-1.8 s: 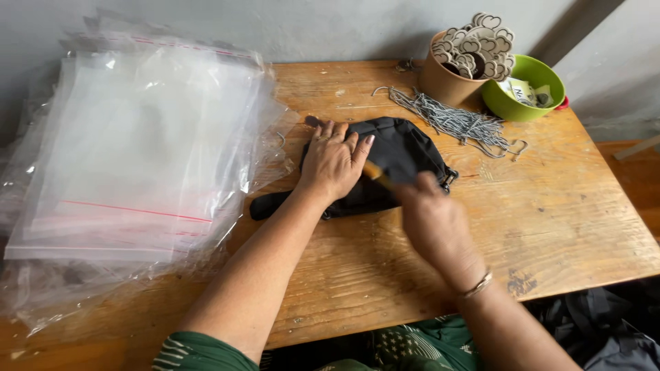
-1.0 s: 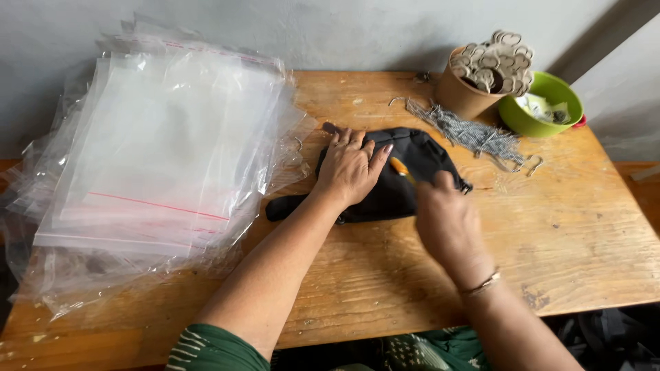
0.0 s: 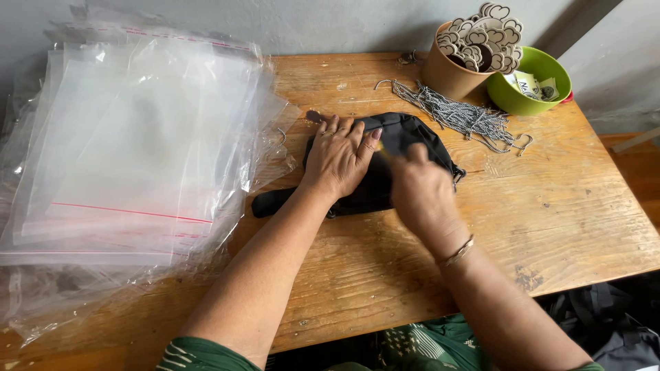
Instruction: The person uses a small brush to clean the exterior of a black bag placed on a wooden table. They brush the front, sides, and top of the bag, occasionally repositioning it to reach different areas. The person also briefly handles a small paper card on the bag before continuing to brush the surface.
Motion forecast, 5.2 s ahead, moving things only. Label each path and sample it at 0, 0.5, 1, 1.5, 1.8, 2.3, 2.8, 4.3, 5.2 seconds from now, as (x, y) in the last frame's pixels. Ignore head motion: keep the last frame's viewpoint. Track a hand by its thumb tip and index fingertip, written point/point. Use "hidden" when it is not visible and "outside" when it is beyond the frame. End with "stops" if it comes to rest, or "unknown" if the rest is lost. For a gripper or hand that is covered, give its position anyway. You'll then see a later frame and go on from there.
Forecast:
small orange brush: (393, 161) (389, 161) (372, 153) (376, 151) (388, 146) (458, 158) (459, 175) (390, 215) (369, 202)
left hand: (381, 131)/(361, 124) (378, 129)/(355, 107) (375, 128)/(347, 90) (376, 129)/(349, 89) (372, 126)/(341, 84) (397, 168)/(370, 126) (377, 155)/(365, 128) (374, 131)/(361, 123) (335, 113)/(344, 101)
right hand: (403, 179)/(396, 173) (395, 178)/(385, 168) (380, 171)/(373, 166) (391, 165)/(379, 162) (396, 167)/(393, 164) (474, 167)/(464, 163) (477, 175)/(467, 172) (412, 244)/(396, 227) (382, 223)/(371, 211)

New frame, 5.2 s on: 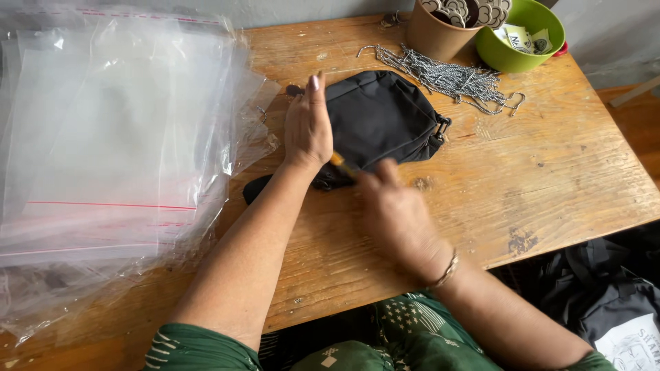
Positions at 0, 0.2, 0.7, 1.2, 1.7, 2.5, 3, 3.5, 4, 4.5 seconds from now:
small orange brush: (357, 176) (388, 121) (393, 96) (349, 120) (368, 100) (511, 67) (399, 147) (370, 129) (392, 90) (411, 95)
left hand: (314, 84)/(324, 71) (306, 85)/(307, 63) (322, 89)/(302, 64) (323, 92)/(299, 62) (336, 91)/(306, 61) (349, 100)/(332, 86) (345, 98)/(333, 83) (337, 95)/(322, 70) (339, 94)/(318, 65) (343, 95)/(323, 66)
right hand: (372, 196)/(360, 185) (407, 134)/(401, 134) (402, 111)/(399, 111) (360, 135)/(353, 132) (385, 112)/(377, 112) (521, 85)/(516, 69) (416, 159)/(394, 153) (386, 138)/(373, 140) (406, 109)/(393, 101) (428, 110)/(422, 102)

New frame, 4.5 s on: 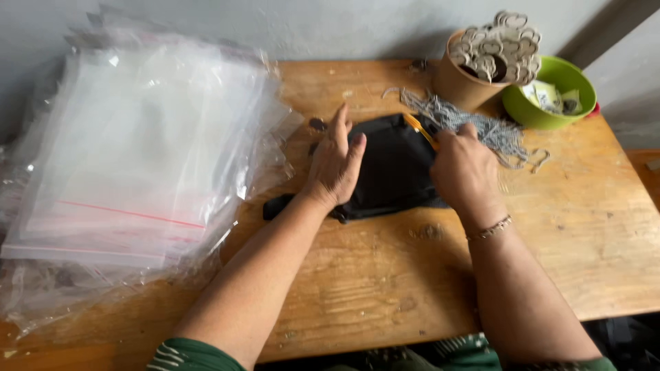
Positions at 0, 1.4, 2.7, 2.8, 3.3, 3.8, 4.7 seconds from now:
black zippered pouch: (386, 169) (380, 185) (376, 172) (376, 175) (370, 177) (364, 180) (365, 185)
small orange brush: (430, 140) hidden (395, 218) (381, 221) (389, 172) (397, 126) (386, 135)
left hand: (361, 136)/(346, 105) (396, 183)/(376, 167) (332, 157)/(339, 143) (329, 162)/(338, 145) (322, 164)/(330, 131) (325, 164)/(324, 122) (389, 179)/(349, 134)
right hand: (446, 158)/(440, 149) (387, 189)/(387, 181) (404, 232)/(400, 229) (394, 231)/(385, 223) (450, 143)/(439, 137) (409, 144)/(398, 142) (397, 138)/(393, 134)

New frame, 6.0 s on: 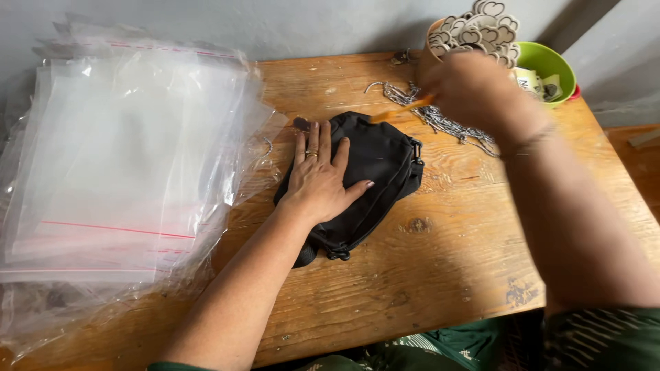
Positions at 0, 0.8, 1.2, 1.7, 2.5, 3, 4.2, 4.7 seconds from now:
black zippered pouch: (353, 182) (351, 182) (351, 181) (353, 183) (355, 182) (356, 187) (364, 206) (342, 181)
small orange brush: (408, 107) (436, 164) (401, 197) (414, 172) (414, 146) (414, 132) (429, 169) (395, 158)
left hand: (370, 181)/(345, 137) (371, 178)/(343, 140) (366, 157)/(342, 139) (366, 156)/(342, 140) (362, 150)/(343, 138) (355, 174)/(322, 127) (393, 197)/(346, 165) (380, 182)/(334, 151)
right hand: (449, 94)/(438, 100) (455, 161)/(443, 153) (417, 207)/(405, 195) (431, 183)/(424, 177) (467, 149)/(461, 139) (408, 153)/(418, 147) (424, 182)/(460, 188) (408, 168)/(408, 169)

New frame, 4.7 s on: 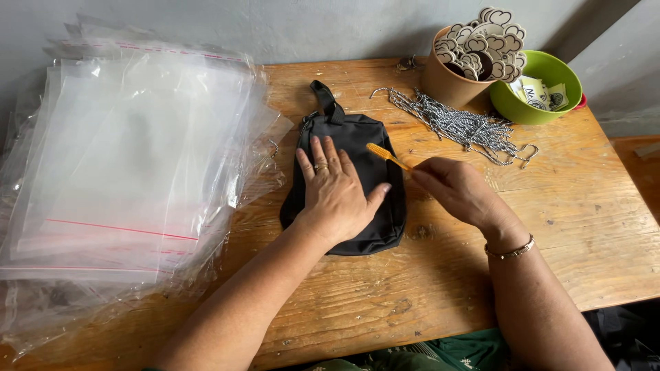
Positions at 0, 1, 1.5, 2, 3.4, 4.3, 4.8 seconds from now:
small orange brush: (400, 164) (401, 190) (418, 159) (401, 181) (411, 142) (390, 138) (392, 122)
left hand: (384, 188)/(339, 156) (368, 239)/(340, 159) (365, 240)/(341, 159) (363, 240)/(342, 160) (368, 240)/(343, 156) (362, 239)/(343, 152) (390, 182)/(350, 134)
right hand: (413, 175)/(412, 176) (418, 188)/(413, 181) (437, 164)/(431, 156) (422, 182)/(416, 174) (431, 149)/(434, 137) (408, 137)/(410, 138) (413, 127)/(398, 120)

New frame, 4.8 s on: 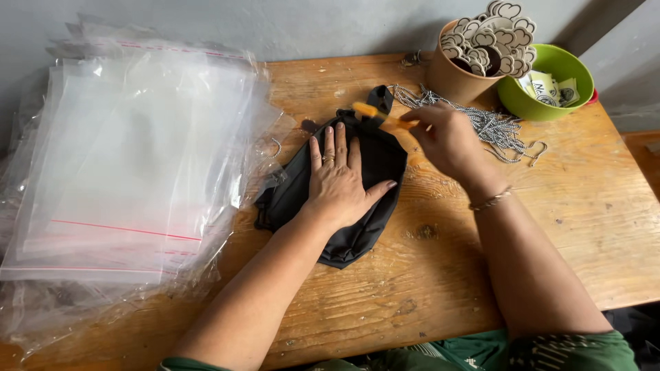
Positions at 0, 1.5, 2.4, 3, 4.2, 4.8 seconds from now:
black zippered pouch: (338, 191) (335, 192) (342, 195) (344, 194) (341, 197) (361, 164)
small orange brush: (395, 122) (396, 130) (385, 144) (323, 208) (357, 162) (409, 126)
left hand: (393, 183)/(352, 135) (392, 192)/(356, 146) (323, 155)/(310, 146) (299, 120)/(313, 137) (306, 113)/(316, 140) (317, 145)/(305, 142)
right hand: (417, 127)/(401, 120) (417, 139)/(411, 130) (405, 155)/(397, 145) (351, 218)/(336, 214) (382, 172)/(374, 166) (435, 143)/(425, 131)

